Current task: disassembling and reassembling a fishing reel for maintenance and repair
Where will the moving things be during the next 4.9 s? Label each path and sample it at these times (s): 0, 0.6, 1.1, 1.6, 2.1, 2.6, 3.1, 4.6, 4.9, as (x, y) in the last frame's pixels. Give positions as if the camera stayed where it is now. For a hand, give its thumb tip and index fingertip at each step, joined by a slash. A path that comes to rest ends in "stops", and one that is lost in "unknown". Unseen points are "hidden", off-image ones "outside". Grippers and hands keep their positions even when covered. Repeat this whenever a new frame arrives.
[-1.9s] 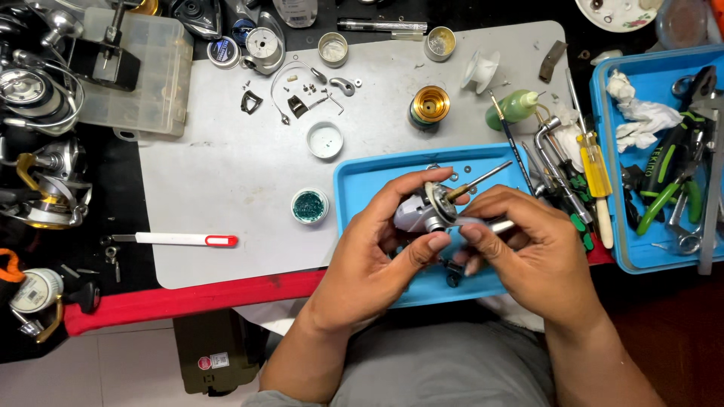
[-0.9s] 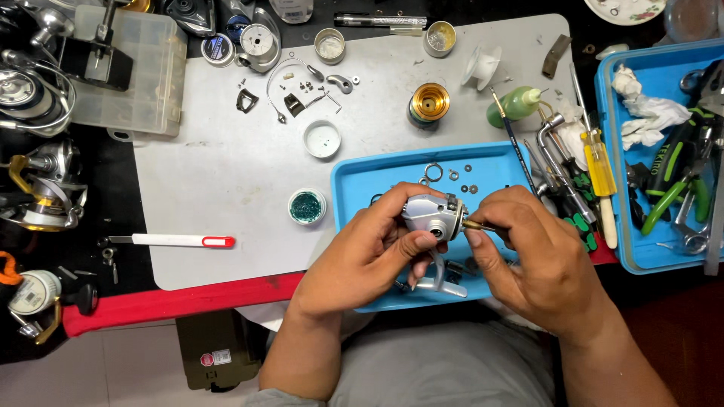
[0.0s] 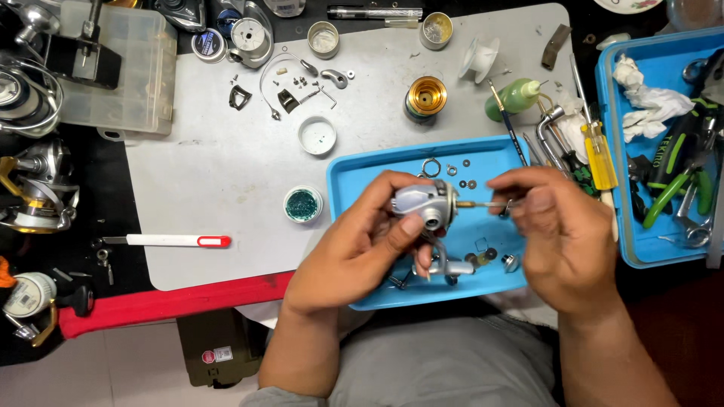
silver fishing reel body: (428, 207) (386, 195) (394, 207) (399, 206) (402, 204) (414, 213) (408, 209) (412, 216) (417, 220)
green and black screwdriver: (565, 200) (565, 200) (565, 200) (565, 200) (565, 200) (571, 203) (548, 253) (488, 267) (486, 272)
small reel screw: hidden hidden (445, 223) (403, 210) (414, 216) hidden hidden hidden hidden
left hand: (422, 225)/(440, 201) (373, 187)/(388, 172) (364, 202)/(406, 173) (371, 211)/(406, 175) (386, 239)/(387, 187) (439, 222)/(427, 188) (429, 212)/(418, 183) (431, 226)/(425, 200) (427, 230)/(427, 206)
right hand: (513, 203)/(483, 205) (448, 239)/(458, 232) (450, 218)/(467, 218) (410, 211)/(418, 211) (440, 244)/(430, 226) (559, 213)/(580, 199) (560, 266)/(572, 243) (472, 281)/(503, 260) (464, 290)/(505, 264)

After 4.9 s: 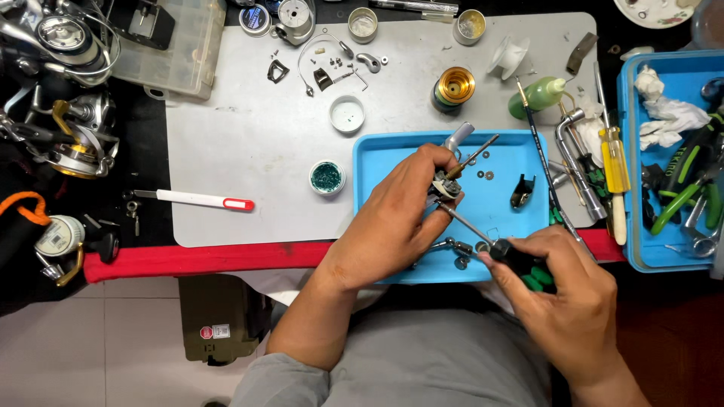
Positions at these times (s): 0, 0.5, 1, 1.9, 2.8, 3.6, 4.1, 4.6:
green and black screwdriver: (500, 250) (497, 253) (496, 250) (494, 252) (485, 262) (488, 264) (488, 264) (493, 257)
left hand: (449, 200)/(452, 177) (455, 201)/(458, 177) (442, 205)/(458, 177) (441, 213)/(461, 183) (441, 212)/(457, 186) (444, 213)/(456, 186) stops
right hand: (476, 268)/(519, 244) (511, 259)/(490, 234) (485, 263)/(517, 248) (491, 266)/(494, 247) (496, 263)/(457, 269) (500, 260)/(461, 272) (504, 270)/(481, 267) (491, 282)/(506, 261)

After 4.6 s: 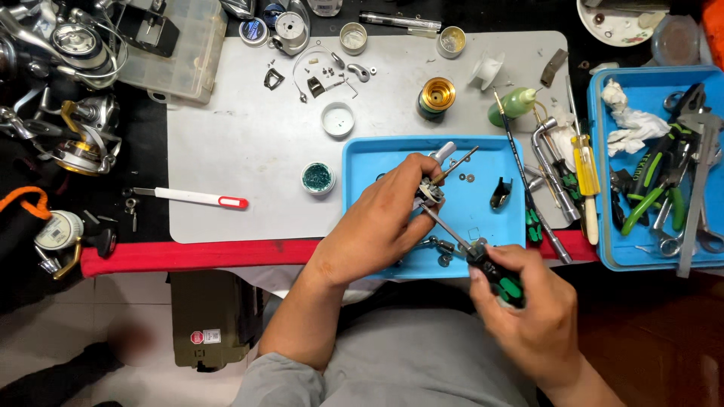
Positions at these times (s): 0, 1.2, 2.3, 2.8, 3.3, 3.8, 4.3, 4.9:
silver fishing reel body: (428, 196) (378, 158) (410, 165) (429, 181) (434, 187) (439, 192) (432, 191) (401, 166)
green and black screwdriver: (475, 253) (493, 220) (532, 214) (521, 205) (512, 200) (519, 201) (496, 192) (506, 225)
small reel screw: hidden (427, 199) (466, 203) (455, 184) (451, 177) (456, 185) (449, 185) hidden
left hand: (427, 213)/(438, 182) (401, 159)/(398, 139) (402, 165)/(426, 128) (437, 194)/(444, 146) (452, 204)/(452, 157) (450, 207)/(458, 160) (452, 211)/(452, 164) (421, 168)/(421, 132)
right hand: (473, 276)/(487, 257) (465, 225)/(460, 213) (478, 206)/(475, 201) (462, 190)/(468, 186) (458, 180)/(462, 179) (461, 187)/(467, 184) (454, 187)/(475, 185) (503, 249)/(513, 224)

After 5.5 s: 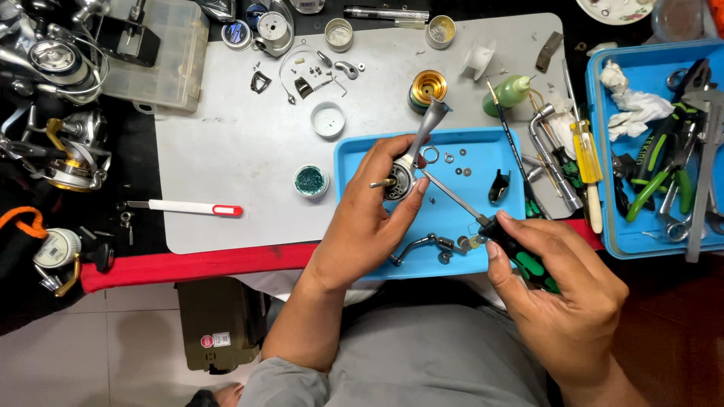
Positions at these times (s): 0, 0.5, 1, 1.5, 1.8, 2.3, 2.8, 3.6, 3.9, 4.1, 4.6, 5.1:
silver fishing reel body: (402, 177) (407, 179) (409, 184) (414, 187) (414, 187) (417, 190) (417, 194) (419, 197) (418, 195) (418, 199) (413, 195) (411, 193)
green and black screwdriver: (489, 226) (489, 223) (482, 227) (486, 228) (483, 231) (480, 237) (482, 237) (480, 235) (486, 231) (480, 239) (477, 240) (478, 234)
left hand: (423, 180)/(421, 139) (429, 182)/(430, 143) (432, 187)/(432, 152) (436, 196)/(440, 156) (437, 195)/(440, 157) (437, 199)/(441, 164) (438, 202)/(443, 166) (439, 205)/(445, 168) (438, 205)/(444, 170) (441, 205)/(448, 170) (436, 203)/(441, 167) (433, 199)/(434, 165)
right hand: (490, 242)/(503, 219) (493, 239)/(502, 216) (495, 235)/(487, 217) (471, 242)/(501, 230) (466, 249)/(503, 231) (490, 234)/(465, 229) (466, 249)/(499, 240) (477, 245)/(478, 235) (473, 247)/(494, 231) (500, 235)/(464, 237) (496, 250)/(481, 246) (474, 259)/(488, 238)

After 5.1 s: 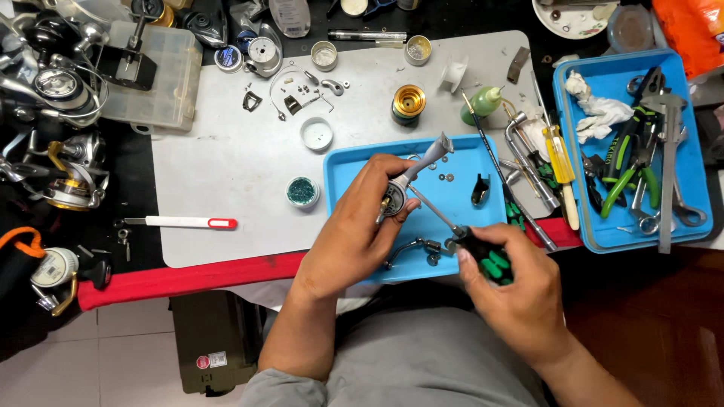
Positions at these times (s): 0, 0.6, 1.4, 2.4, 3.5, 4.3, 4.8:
silver fishing reel body: (395, 196) (394, 198) (397, 194) (392, 197) (360, 164) (341, 175) (355, 167)
green and black screwdriver: (462, 234) (459, 240) (466, 236) (455, 240) (447, 206) (440, 208) (431, 208)
left hand: (415, 201)/(414, 170) (414, 204)/(416, 171) (416, 202)/(417, 170) (413, 202)/(413, 171) (341, 152)/(368, 139) (304, 146)/(328, 130) (352, 180)/(375, 130)
right hand: (459, 258)/(471, 238) (463, 254)/(478, 233) (464, 253)/(480, 238) (454, 261)/(469, 233) (426, 213)/(423, 203) (415, 217)/(418, 205) (422, 215)/(428, 203)

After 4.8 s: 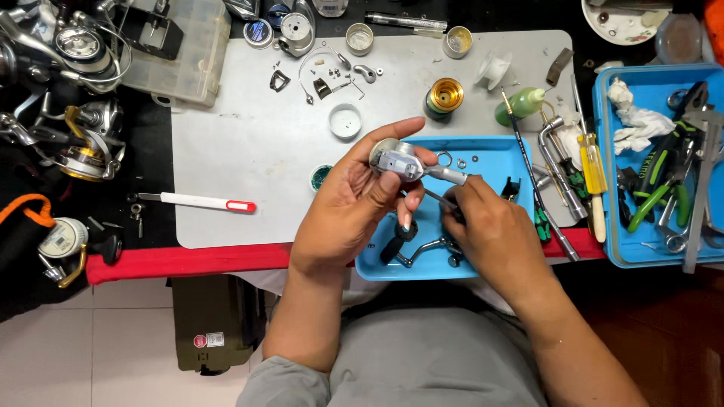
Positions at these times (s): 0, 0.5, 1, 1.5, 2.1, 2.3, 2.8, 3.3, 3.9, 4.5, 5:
silver fishing reel body: (398, 162) (407, 169) (448, 192) (451, 190) (449, 189) (450, 192) (443, 187) (417, 183) (413, 193) stops
green and black screwdriver: (457, 209) (548, 226) (546, 219) (532, 212) (532, 221) (543, 209) (535, 202) (506, 212) (490, 253) stops
short dark screw: hidden (496, 221) (487, 202) (481, 188) (477, 184) (478, 187) (471, 182) (441, 174) (435, 183) stops
left hand: (398, 176)/(419, 124) (402, 167)/(418, 150) (456, 201)/(446, 180) (459, 200)/(454, 174) (461, 202)/(452, 178) (458, 201)/(453, 181) (459, 196)/(452, 175) (437, 186)/(423, 167) (428, 193)/(413, 187) (430, 191)/(409, 187) (433, 194)/(413, 195)
right hand: (447, 216)/(455, 204) (502, 228)/(500, 225) (497, 206)/(495, 205) (490, 194)/(495, 194) (488, 188)/(495, 189) (484, 191)/(495, 188) (477, 188)/(483, 184) (501, 230)/(506, 193) (494, 272)/(510, 252) (489, 266)/(506, 246) (493, 266)/(508, 246)

